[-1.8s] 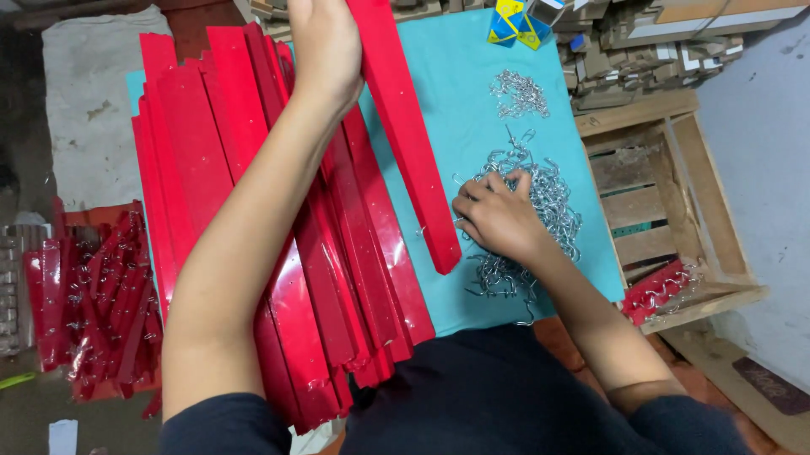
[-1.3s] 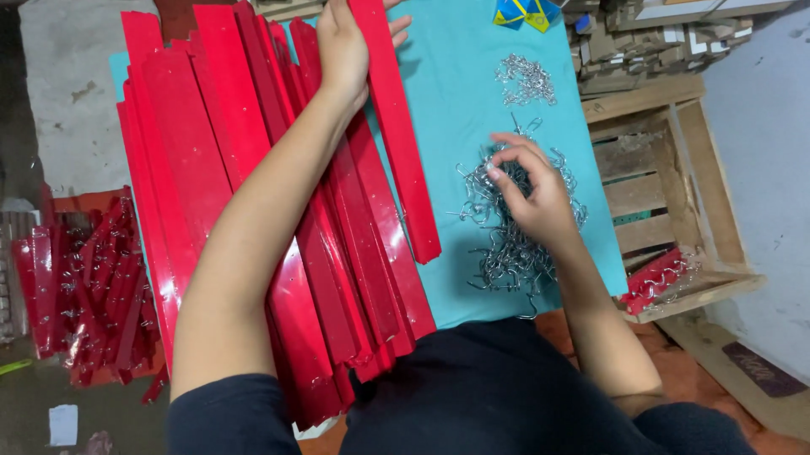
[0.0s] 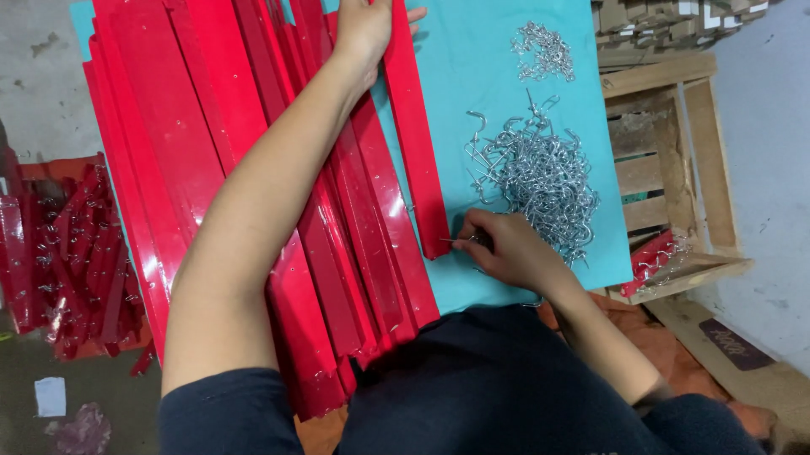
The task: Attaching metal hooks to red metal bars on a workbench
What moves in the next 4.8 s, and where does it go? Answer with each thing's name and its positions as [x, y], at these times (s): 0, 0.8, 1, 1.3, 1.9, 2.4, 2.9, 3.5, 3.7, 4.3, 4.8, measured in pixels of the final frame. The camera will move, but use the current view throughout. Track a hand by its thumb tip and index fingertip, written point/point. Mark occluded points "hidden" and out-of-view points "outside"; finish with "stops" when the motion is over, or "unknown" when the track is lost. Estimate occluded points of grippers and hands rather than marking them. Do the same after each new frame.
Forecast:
metal screw hook: [464, 239] [464, 240] [462, 241] [462, 239] [459, 229] [462, 228] [463, 229] [447, 232] stops
metal screw hook: hidden hidden hidden hidden hidden hidden hidden hidden hidden [479, 120] [460, 138]
left hand: outside [398, 1]/outside [394, 7]/outside [395, 34]/[400, 16] [411, 175]/[425, 48] [414, 176]/[424, 46] [415, 177]/[426, 46] [414, 179]/[426, 48] [412, 181]/[426, 48] [409, 177]/[417, 50] [404, 205]/[429, 153]
right hand: [456, 244]/[464, 247] [458, 247]/[461, 244] [456, 245]/[461, 243] [456, 242]/[464, 245] [458, 236]/[455, 234] [463, 230]/[456, 230] [467, 230]/[458, 228] [464, 246]/[451, 232] [466, 246]/[450, 226] [469, 154]/[477, 120] [456, 152]/[467, 127]

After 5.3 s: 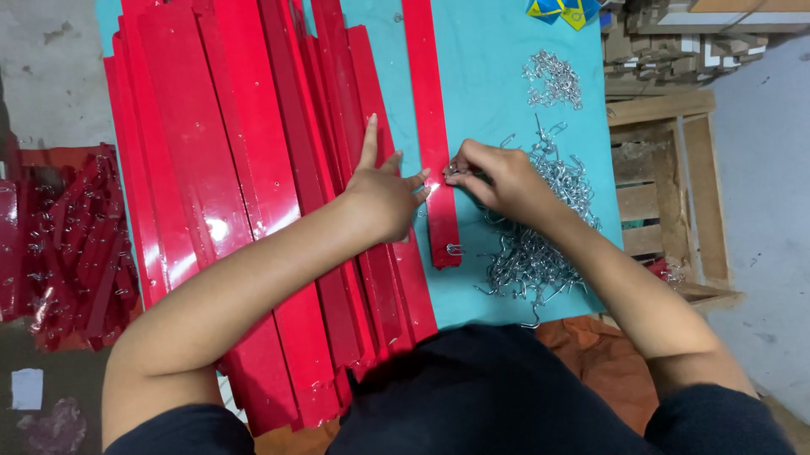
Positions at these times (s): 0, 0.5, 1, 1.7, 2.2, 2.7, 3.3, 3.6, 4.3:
metal screw hook: hidden hidden hidden [559, 164] [517, 135] [465, 99] [442, 98] [445, 98] [430, 102]
left hand: [405, 235]/[426, 190] [404, 236]/[425, 191] [406, 234]/[425, 191] [458, 183]/[459, 157] [476, 160]/[475, 171] [432, 146]/[435, 103] [410, 191]/[420, 147] stops
right hand: [448, 181]/[461, 174] [438, 185]/[439, 178] [485, 204]/[481, 184] [562, 154]/[556, 167] [525, 143]/[501, 132] [457, 99]/[452, 98] [442, 97]/[438, 96] [445, 95]/[441, 95] [433, 106]/[431, 103]

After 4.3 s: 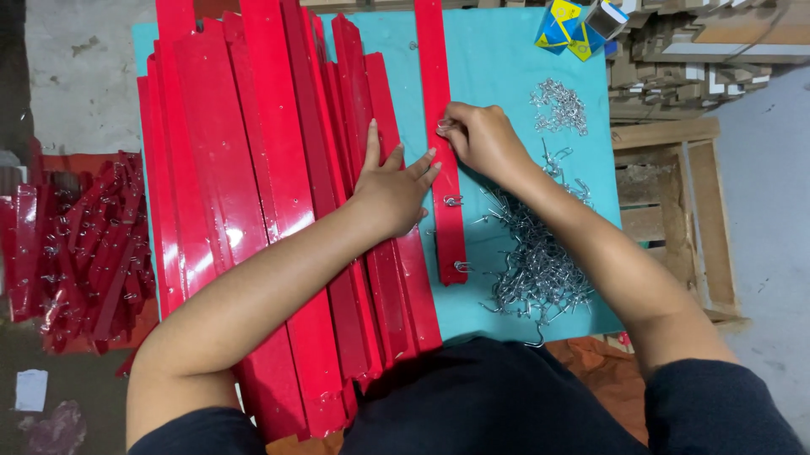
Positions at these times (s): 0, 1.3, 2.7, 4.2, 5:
red bar: [439, 133] [450, 181] stops
metal screw hook: [444, 125] hidden [451, 182] stops
metal screw hook: hidden [483, 153] [454, 110] [440, 105] [439, 108]
left hand: [422, 211]/[432, 168] [468, 186]/[464, 189] [429, 214]/[437, 171] stops
right hand: [447, 129]/[445, 127] [490, 167]/[483, 169] [456, 109]/[455, 113] [436, 126]/[446, 108] [507, 139]/[498, 122]

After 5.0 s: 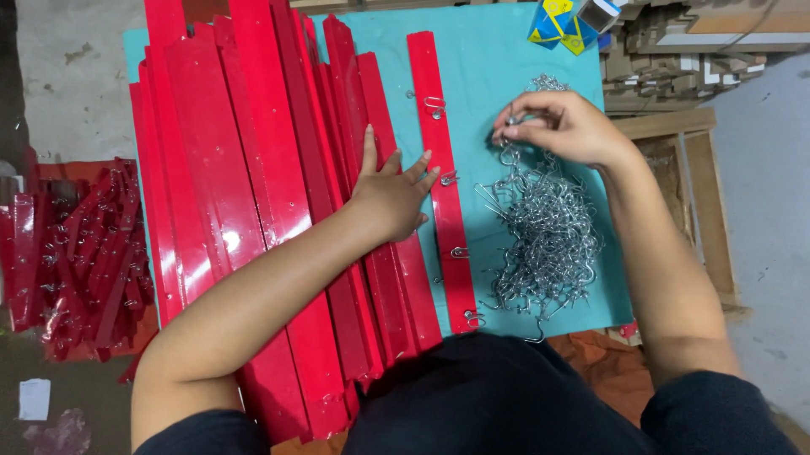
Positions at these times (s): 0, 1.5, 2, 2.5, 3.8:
metal screw hook: [510, 126] [506, 90] [445, 65] [441, 43] [422, 48]
left hand: [423, 219]/[432, 173] [485, 216]/[500, 195] [439, 218]/[439, 155] [430, 222]/[433, 169] [427, 224]/[434, 170]
right hand: [503, 137]/[493, 120] [499, 95]/[494, 82] [438, 61]/[442, 53] [434, 43]/[444, 45] [436, 52]/[429, 56]

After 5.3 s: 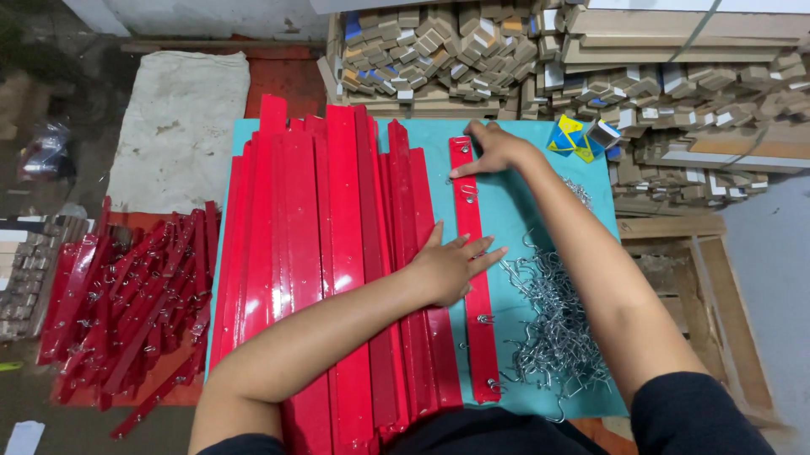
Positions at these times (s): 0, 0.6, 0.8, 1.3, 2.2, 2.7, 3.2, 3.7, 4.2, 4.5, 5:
red bar: [472, 257] [490, 248] [497, 249] [506, 242] [681, 266] outside [702, 374] [700, 377] [706, 377] [706, 376] [706, 384]
metal screw hook: [494, 384] [497, 388] [502, 394] [492, 383] [559, 347] [673, 388] [640, 382] [643, 383] [648, 386] [647, 386] [645, 400]
metal screw hook: [485, 318] [496, 326] [503, 334] [502, 330] [635, 307] [661, 343] [676, 366] [687, 381] hidden hidden hidden
metal screw hook: hidden [495, 254] [499, 254] [511, 251] [722, 255] outside [739, 377] [738, 382] [745, 382] [746, 383] [746, 390]
metal screw hook: [468, 192] [495, 185] [506, 185] [528, 178] outside outside [780, 377] [774, 381] [780, 379] stops
metal screw hook: [463, 147] [494, 121] [505, 116] [539, 100] hidden hidden [797, 375] [787, 381] [794, 379] stops
left hand: [467, 285]/[499, 252] [519, 267]/[504, 212] [527, 262]/[478, 182] [528, 259]/[514, 226] [686, 314]/[662, 302] outside/[805, 378] [735, 392]/[692, 376] [742, 401]/[702, 388] [748, 398]/[709, 384] [748, 399]/[711, 386] [752, 408]/[713, 393]
right hand: [454, 172]/[466, 135] [477, 136]/[482, 106] [500, 110]/[497, 95] [533, 136]/[547, 99] [780, 206]/[759, 201] outside [710, 401]/[710, 395] [684, 403]/[685, 400] [670, 417]/[672, 413] [684, 420]/[690, 421] [684, 418]/[692, 419]

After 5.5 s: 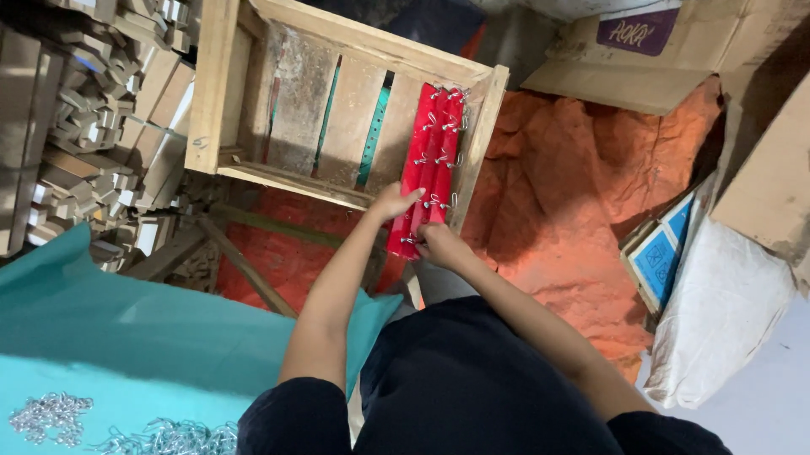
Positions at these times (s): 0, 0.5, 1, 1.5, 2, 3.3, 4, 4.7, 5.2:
left hand: [433, 193]/[415, 198] [428, 191]/[413, 199] [420, 183]/[404, 184] [287, 273]/[302, 257] outside outside outside outside outside
right hand: [417, 249]/[419, 241] [415, 246]/[420, 239] [416, 250]/[419, 238] [295, 303]/[294, 280] outside outside outside outside [74, 428]/[53, 434]

